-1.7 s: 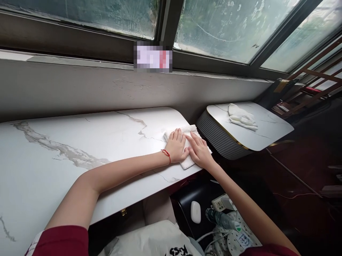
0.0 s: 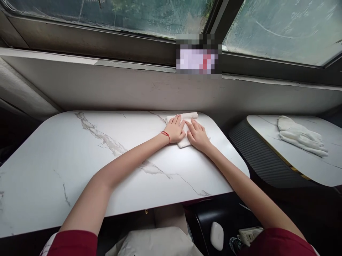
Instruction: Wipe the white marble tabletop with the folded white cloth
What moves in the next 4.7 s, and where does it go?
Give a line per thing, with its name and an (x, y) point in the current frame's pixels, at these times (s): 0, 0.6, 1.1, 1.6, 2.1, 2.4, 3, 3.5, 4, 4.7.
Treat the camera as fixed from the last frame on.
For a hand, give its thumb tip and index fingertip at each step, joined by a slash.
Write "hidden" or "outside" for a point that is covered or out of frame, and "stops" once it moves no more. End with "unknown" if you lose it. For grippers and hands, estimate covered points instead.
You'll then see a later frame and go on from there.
folded white cloth: (185, 129) (198, 170) (186, 148) (165, 122) (164, 121) (164, 124) (151, 176) (137, 159) (134, 149) (107, 123)
left hand: (184, 132)/(183, 121) (200, 180)/(198, 157) (187, 152)/(186, 136) (164, 122)/(164, 114) (164, 121)/(162, 114) (161, 124)/(161, 116) (143, 176)/(152, 156) (132, 160)/(137, 143) (131, 149)/(134, 135) (106, 125)/(103, 116)
right hand: (188, 131)/(186, 122) (203, 179)/(200, 160) (189, 150)/(187, 135) (167, 123)/(166, 114) (166, 122)/(164, 115) (163, 126)/(163, 118) (147, 184)/(147, 164) (133, 168)/(133, 148) (133, 157)/(132, 138) (109, 126)/(105, 117)

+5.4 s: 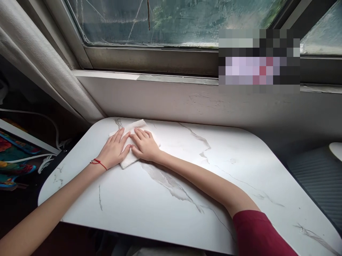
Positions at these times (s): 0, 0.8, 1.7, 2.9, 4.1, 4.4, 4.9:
folded white cloth: (133, 142) (87, 193) (108, 131) (114, 155) (144, 139) (151, 131) (152, 130)
left hand: (129, 145)/(129, 133) (84, 201)/(84, 177) (104, 127)/(107, 121) (111, 152)/(112, 138) (141, 137)/(143, 128) (147, 129)/(150, 121) (149, 128)/(148, 118)
right hand: (131, 146)/(131, 135) (86, 202)/(84, 181) (107, 133)/(107, 124) (113, 161)/(115, 145) (140, 146)/(142, 135) (148, 136)/(147, 129) (150, 135)/(149, 125)

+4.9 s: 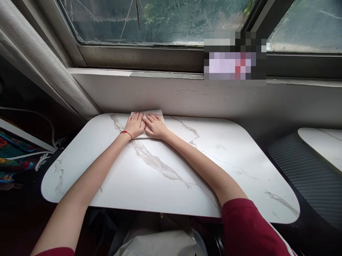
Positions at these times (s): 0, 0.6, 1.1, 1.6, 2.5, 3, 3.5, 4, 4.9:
folded white cloth: (146, 124) (150, 131) (168, 171) (169, 183) (179, 129) (180, 128) (191, 150) (219, 190) (215, 134)
left hand: (143, 122)/(142, 113) (150, 130)/(148, 120) (157, 154)/(158, 148) (158, 157)/(159, 154) (173, 132)/(169, 120) (177, 129)/(174, 119) (191, 147)/(192, 136) (220, 197)/(220, 170) (218, 136)/(214, 125)
right hand: (145, 128)/(143, 119) (153, 138)/(150, 128) (156, 153)/(158, 153) (151, 170)/(160, 164) (170, 136)/(169, 122) (176, 134)/(174, 122) (190, 150)/(191, 143) (214, 201)/(216, 176) (220, 140)/(215, 129)

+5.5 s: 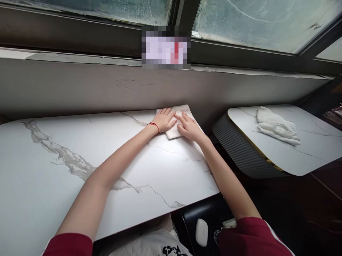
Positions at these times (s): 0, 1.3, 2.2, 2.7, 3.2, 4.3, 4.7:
folded white cloth: (176, 122) (196, 164) (154, 121) (153, 124) (152, 125) (130, 182) (126, 161)
left hand: (175, 121)/(175, 113) (198, 169)/(196, 149) (150, 123)/(151, 114) (149, 124)/(152, 117) (151, 124)/(150, 113) (129, 179)/(134, 157) (124, 159)/(126, 143)
right hand: (178, 125)/(175, 116) (201, 169)/(194, 155) (152, 124)/(151, 115) (154, 123)/(154, 117) (153, 125)/(153, 114) (132, 181)/(135, 158) (125, 162)/(128, 143)

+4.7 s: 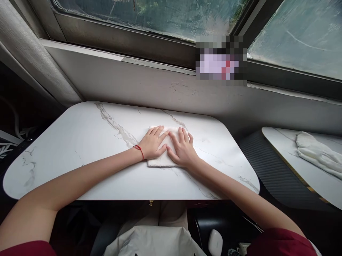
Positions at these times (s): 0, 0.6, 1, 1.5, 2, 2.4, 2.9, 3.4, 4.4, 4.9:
folded white cloth: (167, 147) (150, 120) (150, 121) (149, 121) (143, 128) (123, 155) (79, 177) (87, 155) (96, 113) (88, 119)
left hand: (166, 145)/(168, 132) (149, 118)/(151, 109) (149, 118)/(149, 110) (148, 119)/(148, 110) (142, 126)/(142, 116) (122, 151)/(122, 137) (79, 167)/(83, 150) (84, 147)/(87, 133) (96, 107)/(98, 101) (84, 116)/(87, 109)
right hand: (167, 147)/(169, 133) (151, 118)/(152, 110) (151, 117)/(152, 111) (151, 118)/(151, 112) (144, 125)/(145, 118) (124, 150)/(126, 137) (83, 168)/(85, 150) (87, 148)/(89, 133) (98, 107)/(99, 105) (87, 116)/(89, 110)

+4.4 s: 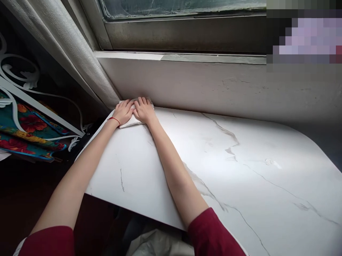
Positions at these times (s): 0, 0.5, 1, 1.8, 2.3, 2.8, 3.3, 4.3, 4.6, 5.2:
folded white cloth: (133, 114) (125, 120) (98, 167) (108, 156) (142, 122) (152, 118) (151, 118) (152, 172) (157, 185) (159, 186)
left hand: (132, 108)/(134, 102) (123, 118)/(125, 110) (98, 168)/(98, 149) (107, 152)/(108, 139) (140, 120)/(142, 111) (149, 116)/(151, 107) (149, 117)/(150, 108) (153, 171)/(154, 150) (156, 184)/(157, 160) (160, 188)/(159, 161)
right hand: (134, 108)/(135, 105) (125, 118)/(127, 111) (97, 167)/(101, 151) (109, 152)/(111, 140) (143, 121)/(144, 112) (152, 115)/(153, 109) (152, 115)/(152, 110) (155, 172)/(154, 154) (161, 197)/(156, 170) (161, 199)/(154, 170)

